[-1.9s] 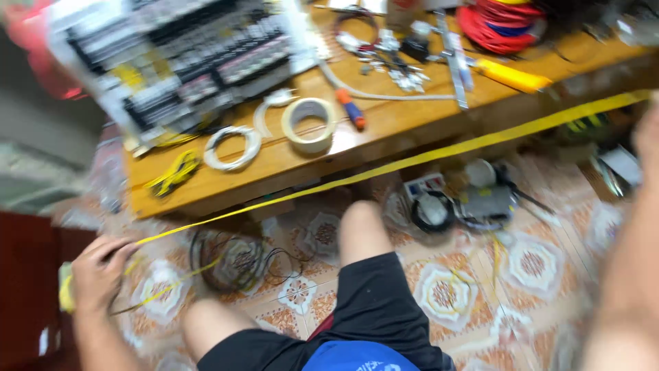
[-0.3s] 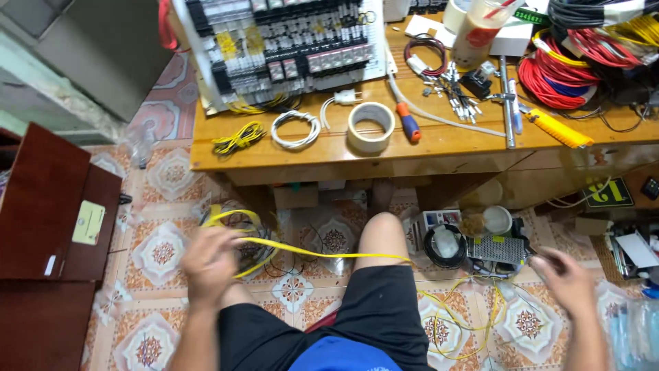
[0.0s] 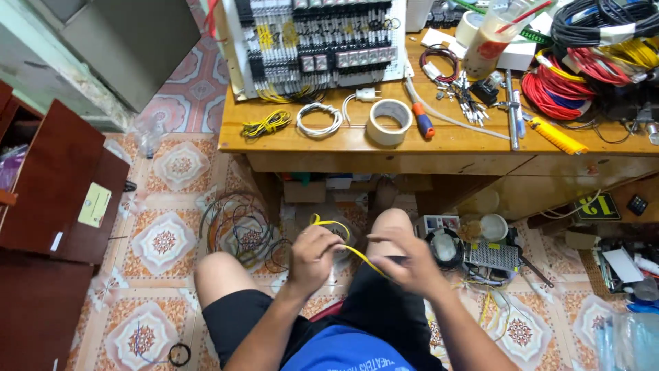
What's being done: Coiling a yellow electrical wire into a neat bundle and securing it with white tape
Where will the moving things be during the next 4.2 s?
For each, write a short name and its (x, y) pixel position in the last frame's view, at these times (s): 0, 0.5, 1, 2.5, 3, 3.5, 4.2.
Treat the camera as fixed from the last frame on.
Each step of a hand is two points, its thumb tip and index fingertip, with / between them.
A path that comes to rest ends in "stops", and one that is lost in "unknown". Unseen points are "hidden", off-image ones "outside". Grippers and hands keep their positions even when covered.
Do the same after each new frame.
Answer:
long yellow wire: (350, 250) (329, 257) (365, 196) (439, 185) (392, 179) (393, 180) (375, 263)
left hand: (344, 240)/(341, 243) (331, 264)/(335, 259) (223, 212)/(232, 211) (210, 173)/(211, 173) (201, 164)/(198, 160) (184, 166)/(184, 159) (322, 229)/(327, 233)
right hand: (375, 257)/(374, 237) (347, 265)/(344, 254) (505, 195)/(502, 199) outside unknown

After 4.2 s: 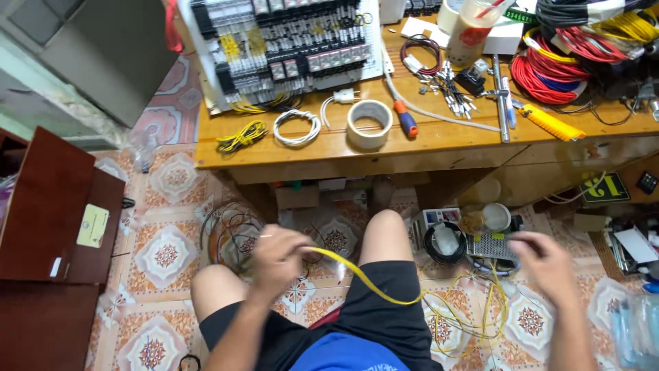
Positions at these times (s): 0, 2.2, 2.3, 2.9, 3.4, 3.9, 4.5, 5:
long yellow wire: (360, 274) (378, 172) (370, 170) (367, 157) (352, 176) (295, 285) (341, 244) (281, 132)
white and blue marker pen: (509, 103) (509, 103) (509, 103) (509, 103) (509, 103) (509, 103) (517, 102) (557, 74)
left hand: (305, 243)/(310, 246) (196, 167)/(194, 166) (194, 168)/(192, 169) (191, 165)/(189, 169) (180, 177)/(178, 182) (335, 278)/(336, 250) (319, 239)/(321, 238) (384, 140)/(380, 116)
right hand: (512, 250)/(514, 239) (539, 179)/(536, 189) (540, 178)/(537, 180) (526, 145)/(528, 147) (505, 175)/(504, 174) (345, 293)/(351, 291) (520, 109)/(531, 106) (575, 82)/(587, 74)

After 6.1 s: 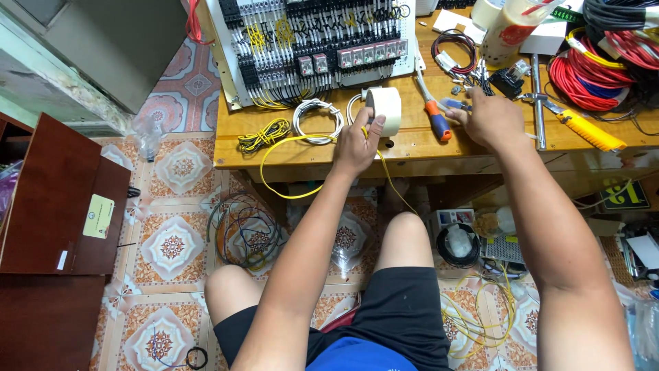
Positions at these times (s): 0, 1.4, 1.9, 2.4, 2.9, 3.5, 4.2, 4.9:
white and blue marker pen: (468, 107) (424, 119) (422, 120) (419, 118) (417, 120) (422, 119) (422, 119) (432, 121)
left hand: (381, 118)/(378, 124) (394, 132)/(383, 118) (386, 125)/(381, 104) stops
right hand: (452, 111)/(470, 97) (402, 110)/(399, 107) (397, 111)/(405, 107) (394, 107)/(402, 107) (394, 109)/(402, 111) (399, 106)/(407, 109) (400, 107)/(408, 109) (410, 106)/(416, 110)

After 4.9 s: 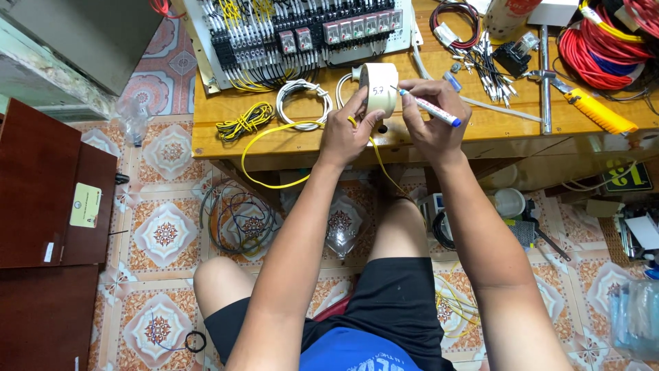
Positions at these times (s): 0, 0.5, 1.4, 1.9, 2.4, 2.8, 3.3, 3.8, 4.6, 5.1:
white and blue marker pen: (430, 108) (426, 110) (507, 102) (496, 101) (488, 113) (474, 103) (465, 64) (460, 48) (444, 29) (484, 37)
left hand: (381, 111)/(374, 82) (381, 112)/(374, 84) (382, 115)/(372, 85) (382, 120)/(385, 92) stops
right hand: (406, 90)/(413, 95) (398, 94)/(408, 99) (487, 82)/(495, 82) (501, 103)/(499, 84) (491, 116)/(490, 110) (482, 108)/(480, 103) (472, 65)/(472, 64) (462, 45)/(456, 44) (438, 22)/(444, 22) (488, 36)/(485, 29)

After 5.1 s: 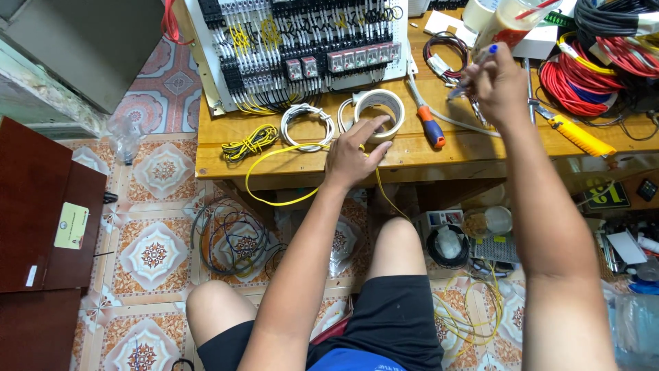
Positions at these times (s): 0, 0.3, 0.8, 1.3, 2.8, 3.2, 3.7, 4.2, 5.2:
long yellow wire: (270, 154) (271, 153) (270, 154) (269, 157) outside (292, 357) (329, 339) (319, 336) (286, 292)
white and blue marker pen: (475, 70) (490, 81) (489, 76) (502, 79) (444, 92) stops
left hand: (388, 144)/(389, 118) (390, 145)/(390, 119) (389, 145)/(389, 119) (391, 145)/(389, 117) outside outside outside/(338, 341) outside/(339, 362) (295, 271)/(304, 245)
right hand: (480, 69)/(476, 63) (496, 76)/(494, 68) (480, 72)/(494, 70) (490, 77)/(504, 71) outside/(370, 342) (349, 359)/(350, 356) (350, 321)/(339, 308) (346, 303)/(325, 300) (345, 340)/(347, 344)

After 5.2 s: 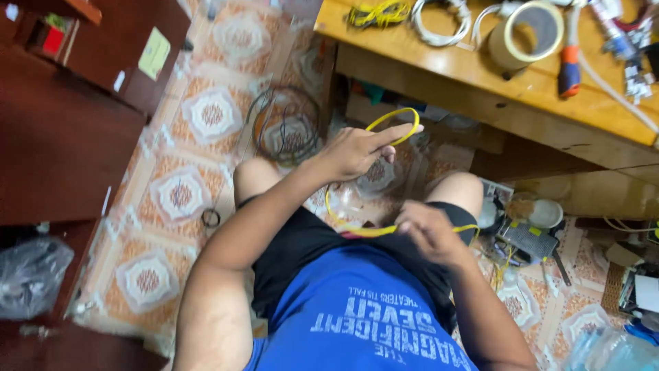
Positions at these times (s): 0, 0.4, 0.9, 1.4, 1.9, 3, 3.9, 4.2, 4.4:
long yellow wire: (371, 165) (388, 191) (377, 166) (394, 136) (384, 142) (421, 184) (416, 170) (382, 141) (394, 131)
left hand: (393, 146)/(414, 124) (387, 172)/(411, 173) (341, 163)/(350, 180) (343, 138)/(342, 155) (327, 129)/(338, 151) (404, 180)/(422, 185) (366, 144)/(381, 158) (313, 120)/(333, 130) (346, 118)/(366, 126)
right hand: (402, 226)/(398, 232) (414, 182)/(436, 196) (508, 188)/(518, 167) (591, 230)/(597, 223) (525, 208)/(527, 202) (463, 198)/(461, 197) (508, 160)/(507, 147) (603, 195)/(607, 197) (543, 207)/(541, 208)

